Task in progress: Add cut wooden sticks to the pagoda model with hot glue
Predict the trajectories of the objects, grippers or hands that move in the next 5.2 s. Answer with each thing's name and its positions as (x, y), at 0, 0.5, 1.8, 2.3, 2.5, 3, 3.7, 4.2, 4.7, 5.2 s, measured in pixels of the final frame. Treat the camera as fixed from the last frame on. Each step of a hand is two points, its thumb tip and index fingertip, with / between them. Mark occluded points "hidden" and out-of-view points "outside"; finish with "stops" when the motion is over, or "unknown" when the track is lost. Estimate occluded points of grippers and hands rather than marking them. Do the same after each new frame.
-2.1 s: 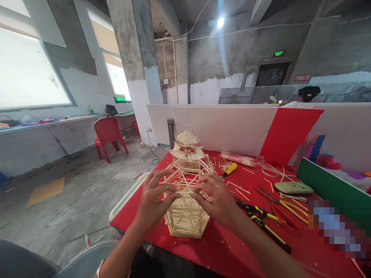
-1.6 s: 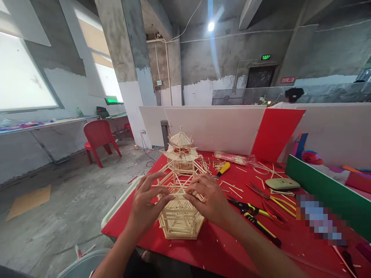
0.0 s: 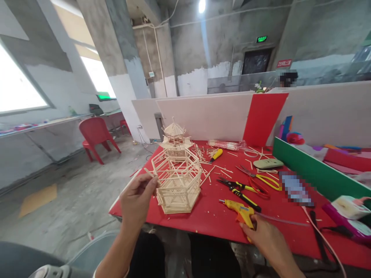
yellow hot glue gun: (243, 212) (235, 202) (190, 176) (192, 176) (192, 177) (192, 178) (194, 175) (197, 177) (200, 176) (254, 214)
cut wooden stick: (157, 179) (143, 195) (145, 192) (146, 192) (147, 192) (147, 194) (159, 197) (161, 197) (162, 197) (166, 190)
left hand: (157, 179)/(155, 179) (144, 195)/(143, 197) (145, 193)/(146, 193) (146, 194)/(147, 194) (147, 194)/(148, 194) (146, 195)/(147, 195) (165, 201)/(163, 194) (164, 202)/(164, 195) (167, 204)/(165, 196) (163, 193)/(170, 187)
right hand: (245, 222)/(250, 221) (230, 218)/(234, 218) (189, 185)/(197, 183) (191, 186)/(198, 185) (192, 187)/(199, 185) (193, 188)/(199, 186) (194, 187)/(201, 185) (198, 188)/(203, 185) (199, 186)/(205, 184) (250, 223)/(253, 221)

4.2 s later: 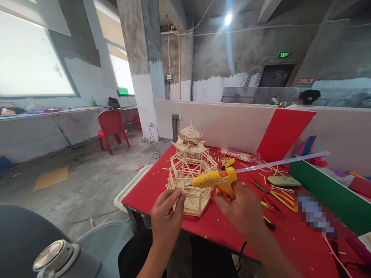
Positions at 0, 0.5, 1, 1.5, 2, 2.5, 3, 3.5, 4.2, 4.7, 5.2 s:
yellow hot glue gun: (221, 179) (224, 179) (271, 229) (269, 225) (267, 220) stops
cut wooden stick: (183, 192) (184, 192) (189, 186) (194, 180) (198, 174) (192, 173) stops
left hand: (185, 198)/(186, 191) (188, 200)/(187, 192) (186, 188)/(194, 184) (194, 177)/(199, 177) (192, 175)/(197, 173) (189, 175)/(188, 170) (189, 175)/(187, 172) (188, 172)/(186, 174) stops
right hand: (220, 190)/(224, 189) (221, 189)/(226, 188) (265, 237)/(267, 237) (229, 193)/(237, 173) (197, 175)/(197, 157) (196, 174)/(196, 157) (195, 174)/(195, 158) stops

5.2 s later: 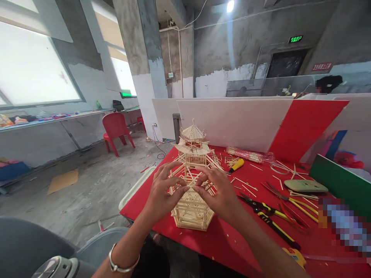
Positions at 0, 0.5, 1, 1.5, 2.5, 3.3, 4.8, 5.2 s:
left hand: (187, 185)/(186, 188) (187, 185)/(186, 187) (187, 184)/(186, 186) (186, 184)/(186, 187) (187, 184)/(188, 175) stops
right hand: (196, 186)/(195, 169) (195, 186)/(195, 168) (195, 186)/(195, 168) (200, 189)/(202, 169) (220, 199)/(226, 177) (220, 201)/(225, 180) (194, 201)/(191, 203) (202, 221)/(196, 223)

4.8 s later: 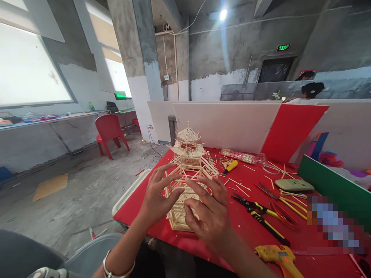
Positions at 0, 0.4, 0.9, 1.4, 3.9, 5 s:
left hand: (181, 186)/(183, 176) (182, 187)/(183, 177) (182, 187)/(183, 177) (182, 187)/(183, 177) (150, 201)/(159, 193) unknown
right hand: (189, 203)/(186, 205) (197, 222)/(191, 224) (199, 234)/(194, 240) (196, 233)/(197, 246) (214, 229)/(221, 208) (211, 233)/(219, 207)

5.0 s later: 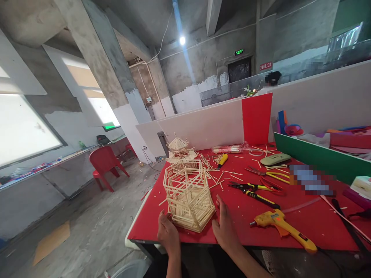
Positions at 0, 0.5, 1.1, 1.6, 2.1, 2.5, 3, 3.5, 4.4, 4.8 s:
hexagonal wooden pagoda frame: (187, 197) (188, 196) (188, 195) (188, 195) (191, 195) (192, 194) (196, 193) (197, 194) (185, 192) (184, 190)
right hand: (218, 222)/(217, 197) (219, 225)/(218, 198) (219, 225)/(216, 198) (218, 223)/(216, 195) (218, 221)/(217, 194) (219, 221)/(217, 195) (219, 221)/(219, 197) (218, 221)/(219, 197) (217, 212)/(217, 189) (217, 213)/(216, 189)

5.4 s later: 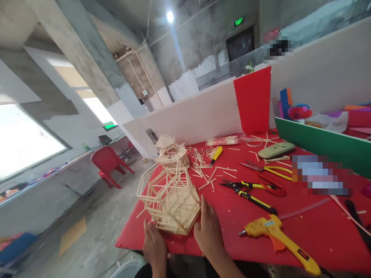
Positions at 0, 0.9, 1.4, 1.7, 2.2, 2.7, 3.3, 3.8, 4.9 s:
left hand: (149, 223)/(147, 220) (150, 226)/(150, 221) (149, 231)/(152, 224) (150, 229)/(150, 222) (151, 227)/(149, 220) (151, 230)/(151, 223) (153, 229)/(153, 221) (155, 233)/(154, 221) (155, 233)/(153, 221)
right hand: (203, 221)/(202, 195) (202, 221)/(202, 199) (202, 221)/(202, 199) (203, 221)/(201, 199) (203, 221)/(200, 201) (201, 221)/(198, 202) (202, 217)/(198, 202) (196, 210)/(197, 205) (204, 216)/(198, 202)

